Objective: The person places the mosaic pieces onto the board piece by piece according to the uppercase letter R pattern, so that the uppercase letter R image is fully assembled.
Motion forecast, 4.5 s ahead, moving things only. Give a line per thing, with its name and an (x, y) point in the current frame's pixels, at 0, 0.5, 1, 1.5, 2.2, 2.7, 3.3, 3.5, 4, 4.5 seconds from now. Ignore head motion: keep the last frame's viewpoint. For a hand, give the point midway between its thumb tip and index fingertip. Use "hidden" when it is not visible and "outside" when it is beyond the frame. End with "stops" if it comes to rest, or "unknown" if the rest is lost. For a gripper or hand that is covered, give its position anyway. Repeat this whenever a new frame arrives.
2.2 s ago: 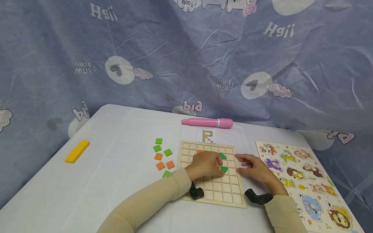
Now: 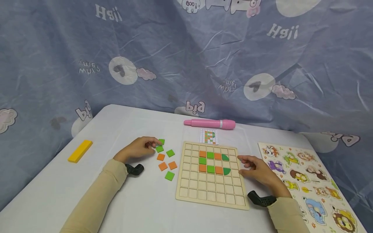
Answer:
light green square tile: (160, 149) (159, 150) (158, 150) (157, 146) (170, 145) (191, 147) (216, 156) (222, 157) (224, 163) (227, 163)
left hand: (161, 148) (161, 151) (159, 151) (158, 147) (171, 145) (193, 148) (219, 156) (224, 158) (228, 164) (228, 165)

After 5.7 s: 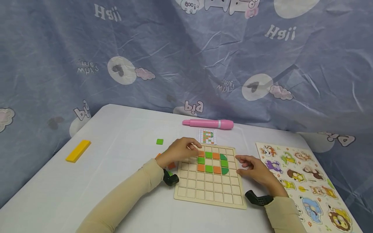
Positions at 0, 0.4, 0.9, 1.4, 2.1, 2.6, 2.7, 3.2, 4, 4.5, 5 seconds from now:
light green square tile: (160, 141) (160, 141) (160, 141) (160, 141) (160, 141) (159, 140) (159, 140) (163, 138) (189, 155) (198, 170) (200, 175)
left hand: (204, 151) (181, 140) (168, 133) (162, 135) (162, 141) (161, 141) (161, 140) (165, 139) (191, 156) (200, 172) (201, 177)

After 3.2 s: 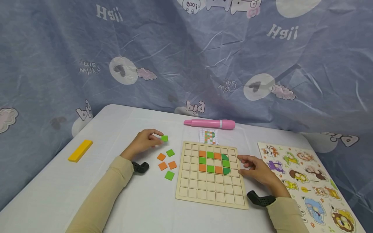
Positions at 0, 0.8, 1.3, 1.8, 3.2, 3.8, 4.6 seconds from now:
light green square tile: (164, 138) (190, 155) (199, 170) (201, 175) stops
left hand: (167, 139) (192, 156) (201, 172) (202, 177) (204, 178) (199, 169) (165, 149)

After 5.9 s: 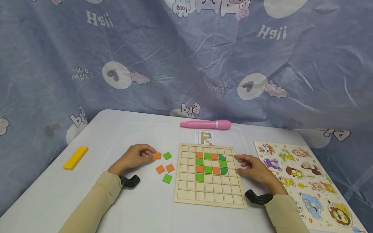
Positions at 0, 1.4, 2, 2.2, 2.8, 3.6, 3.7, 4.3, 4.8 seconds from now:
orange square tile: (157, 155) (180, 162) (200, 172) (203, 173) (208, 178) stops
left hand: (158, 157) (182, 164) (202, 175) (205, 176) (209, 179) (210, 180) (210, 180) (194, 171) (170, 162)

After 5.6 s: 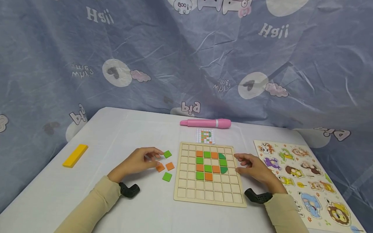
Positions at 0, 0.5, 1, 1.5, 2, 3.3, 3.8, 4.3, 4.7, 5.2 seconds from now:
orange square tile: (160, 168) (160, 168) (160, 168) (161, 165) (161, 159) (197, 173) (200, 182) stops
left hand: (165, 160) (163, 164) (163, 167) (163, 166) (162, 161) (199, 176) (202, 184) (202, 187) (202, 187) (197, 169)

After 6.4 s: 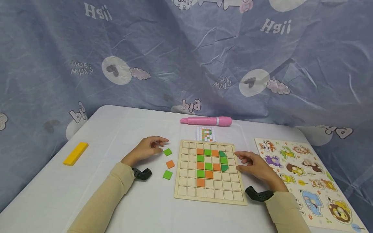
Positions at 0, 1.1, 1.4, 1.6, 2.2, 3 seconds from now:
light green square tile: (168, 152) (170, 154) (169, 152) (170, 151) (187, 159) (199, 180)
left hand: (169, 146) (170, 154) (170, 153) (170, 153) (186, 161) (198, 181)

